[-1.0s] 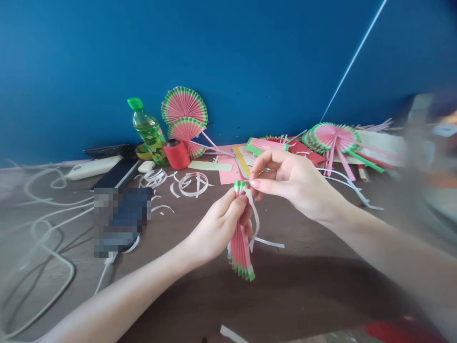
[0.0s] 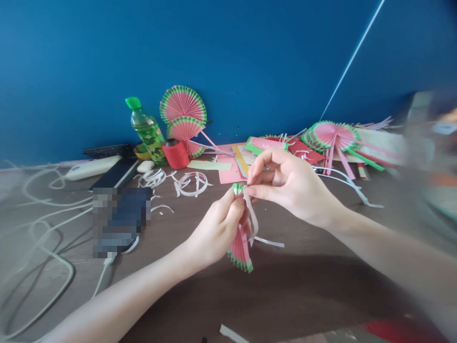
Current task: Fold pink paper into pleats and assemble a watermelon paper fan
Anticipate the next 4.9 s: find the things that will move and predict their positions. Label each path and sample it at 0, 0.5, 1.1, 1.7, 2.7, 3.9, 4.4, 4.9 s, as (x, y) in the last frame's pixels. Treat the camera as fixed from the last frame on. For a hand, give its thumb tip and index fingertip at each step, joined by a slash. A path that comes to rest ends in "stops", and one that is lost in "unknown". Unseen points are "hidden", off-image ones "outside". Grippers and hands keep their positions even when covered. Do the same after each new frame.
pleated pink paper with green edges: (240, 239) (241, 241) (238, 246) (237, 241) (236, 249) (236, 253) (242, 235) (243, 230)
strip of white double-sided tape: (253, 215) (254, 217) (249, 209) (255, 219) (246, 228) (245, 231) (250, 217) (249, 217)
left hand: (243, 196)/(244, 213) (244, 201)/(250, 216) (245, 206)/(256, 213) (249, 220)/(256, 212) (252, 199)/(267, 218) (248, 203)/(265, 215) (236, 189)/(249, 194) (236, 185)/(248, 187)
right hand: (246, 193)/(257, 178) (245, 193)/(256, 179) (245, 196)/(256, 183) (246, 195)/(256, 179) (245, 192)/(249, 186) (247, 185)/(249, 185) (260, 193)/(245, 184) (249, 198)/(241, 194)

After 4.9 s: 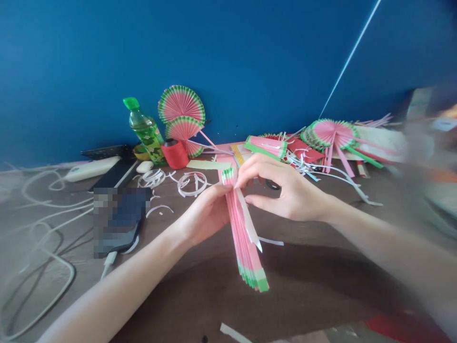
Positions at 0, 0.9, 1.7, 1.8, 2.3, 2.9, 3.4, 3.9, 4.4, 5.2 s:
pleated pink paper with green edges: (241, 229) (236, 219) (231, 219) (231, 219) (230, 218) (229, 216) (230, 215) (227, 207) (226, 207) (237, 219)
strip of white double-sided tape: (247, 215) (237, 207) (232, 199) (232, 199) (230, 199) (230, 199) (230, 202) (222, 191) (222, 192) (233, 197)
left hand: (234, 183)/(246, 186) (231, 178)/(240, 184) (228, 176)/(236, 181) (228, 176)/(235, 181) (228, 175)/(235, 182) (230, 176)/(235, 182) (227, 175)/(232, 181) (220, 171)/(225, 176) (220, 172)/(224, 178) (244, 219)/(247, 177)
right hand: (247, 196)/(239, 193) (242, 204)/(238, 209) (250, 210)/(242, 219) (249, 211)/(241, 219) (247, 211)/(239, 220) (246, 212)/(238, 221) (243, 213)/(239, 218) (245, 209)/(232, 219) (242, 215)/(232, 219) (240, 200)/(239, 204)

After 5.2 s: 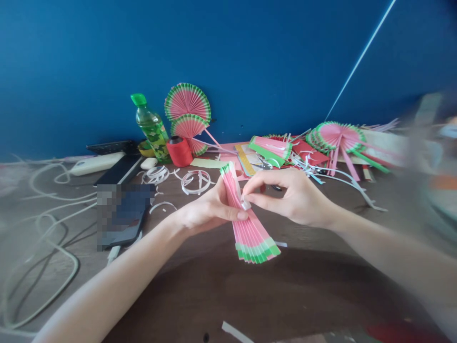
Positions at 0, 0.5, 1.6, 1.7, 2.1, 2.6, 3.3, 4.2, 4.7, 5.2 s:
pleated pink paper with green edges: (243, 217) (242, 216) (249, 228) (250, 226) (248, 220) (246, 218) (237, 212) (233, 208) (229, 204) (226, 202)
strip of white double-sided tape: (241, 195) (241, 194) (252, 191) (251, 191) (249, 192) (249, 192) (238, 198) (230, 193) (227, 193) (224, 195)
left hand: (251, 218)/(255, 176) (252, 216)/(255, 174) (258, 235)/(257, 192) (258, 233)/(256, 191) (256, 225)/(254, 188) (253, 224)/(252, 188) (237, 182)/(241, 174) (231, 179)/(236, 182) (227, 177)/(229, 167) (224, 175)/(220, 183)
right hand: (248, 199)/(246, 202) (250, 198)/(251, 202) (256, 170)/(256, 179) (257, 171)/(256, 178) (256, 173)/(257, 179) (257, 176)/(260, 180) (251, 194)/(248, 200) (247, 208)/(245, 213) (243, 212)/(242, 217) (240, 214)/(243, 219)

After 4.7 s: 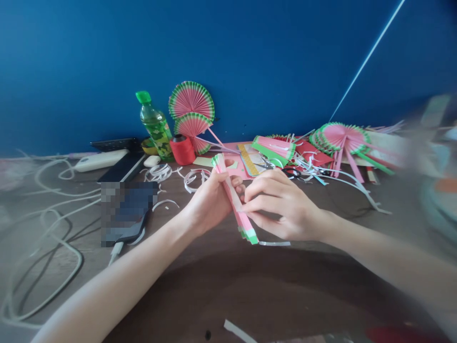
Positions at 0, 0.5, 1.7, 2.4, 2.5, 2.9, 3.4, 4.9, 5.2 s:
pleated pink paper with green edges: (233, 202) (230, 201) (231, 196) (232, 212) (232, 207) (234, 195) (244, 177) (249, 178) (248, 176)
thin white tape roll: (198, 180) (198, 180) (198, 180) (198, 180) (198, 180) (198, 180) (201, 180) (228, 190) (231, 190)
left hand: (232, 175)/(235, 166) (229, 174)/(225, 181) (233, 172)/(240, 161) (224, 167)/(227, 183) (222, 167)/(226, 183) (226, 169)/(236, 170) (205, 190)/(201, 190) (225, 202)/(225, 203) (232, 197)/(223, 202)
right hand: (248, 211)/(247, 216) (245, 213)/(248, 218) (233, 206)/(234, 220) (230, 222)/(235, 226) (231, 219)/(237, 224) (238, 204)/(245, 211) (248, 184)/(251, 185) (250, 186)/(240, 180) (249, 187)/(239, 184)

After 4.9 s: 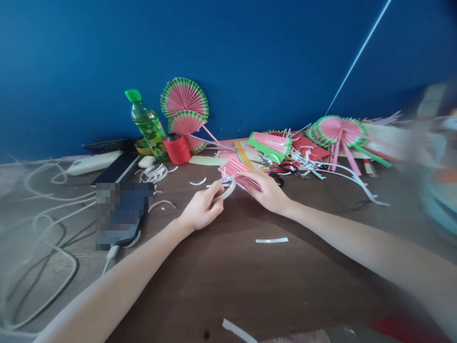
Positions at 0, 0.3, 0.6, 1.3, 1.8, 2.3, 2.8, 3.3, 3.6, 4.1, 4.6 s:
pleated pink paper with green edges: (243, 175) (242, 174) (241, 175) (241, 175) (241, 175) (241, 175) (241, 175) (241, 175) (242, 175) (241, 168) (222, 179)
thin white tape roll: (222, 189) (225, 189) (222, 191) (216, 190) (218, 191) (216, 192) (216, 191) (201, 185) (195, 186) (185, 186) (184, 187)
left hand: (220, 201)/(220, 202) (226, 196)/(217, 201) (227, 200)/(225, 204) (225, 198)/(224, 202) (225, 198)/(224, 204) (224, 196)/(225, 205) (223, 196)/(226, 204) (213, 186)/(209, 194) (211, 183)/(212, 180) (216, 187)/(214, 179) (229, 185)/(230, 179)
right hand: (245, 184)/(235, 178) (244, 185)/(234, 182) (243, 187)/(240, 187) (242, 189)/(234, 190) (237, 194)/(238, 198) (238, 197)/(239, 202) (240, 198)/(241, 201) (244, 189)/(243, 163) (258, 181)/(248, 161) (255, 172)/(258, 154) (239, 185)/(243, 168)

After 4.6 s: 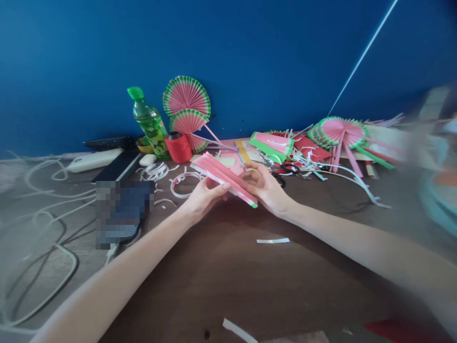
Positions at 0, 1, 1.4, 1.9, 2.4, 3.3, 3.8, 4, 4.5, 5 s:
left hand: (231, 184)/(232, 178) (225, 177)/(216, 180) (224, 178)/(217, 181) (227, 178)/(220, 182) (235, 186)/(232, 184) (231, 185)/(227, 184) (235, 189)/(232, 187) (234, 189)/(232, 187) (230, 184)/(222, 183) (229, 183)/(222, 181)
right hand: (241, 184)/(245, 167) (241, 188)/(244, 192) (242, 187)/(249, 192) (242, 189)/(250, 192) (238, 187)/(252, 193) (240, 185)/(246, 191) (241, 185)/(247, 191) (241, 185)/(246, 191) (241, 184)/(246, 189) (242, 184)/(249, 191)

